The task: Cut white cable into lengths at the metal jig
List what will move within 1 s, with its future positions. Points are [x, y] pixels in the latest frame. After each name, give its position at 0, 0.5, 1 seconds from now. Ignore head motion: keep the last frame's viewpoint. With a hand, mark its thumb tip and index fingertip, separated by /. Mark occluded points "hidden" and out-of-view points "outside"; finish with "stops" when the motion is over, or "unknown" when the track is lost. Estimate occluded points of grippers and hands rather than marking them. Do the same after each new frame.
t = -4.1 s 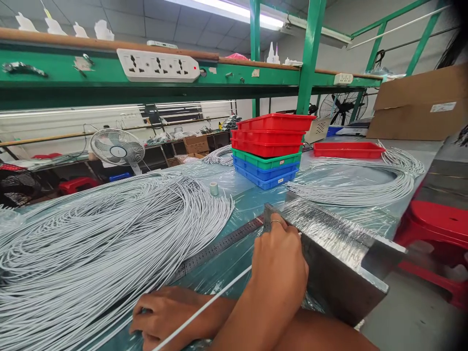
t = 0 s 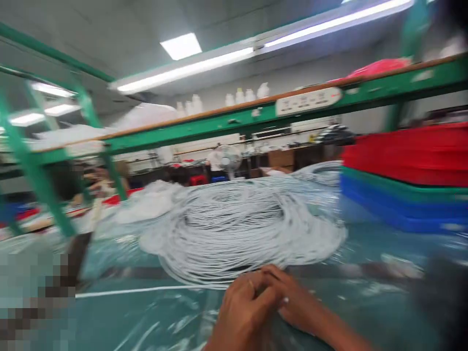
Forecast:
white cable length: [150, 290] [362, 312] [366, 310]
left hand: [274, 300]/[284, 301] outside outside

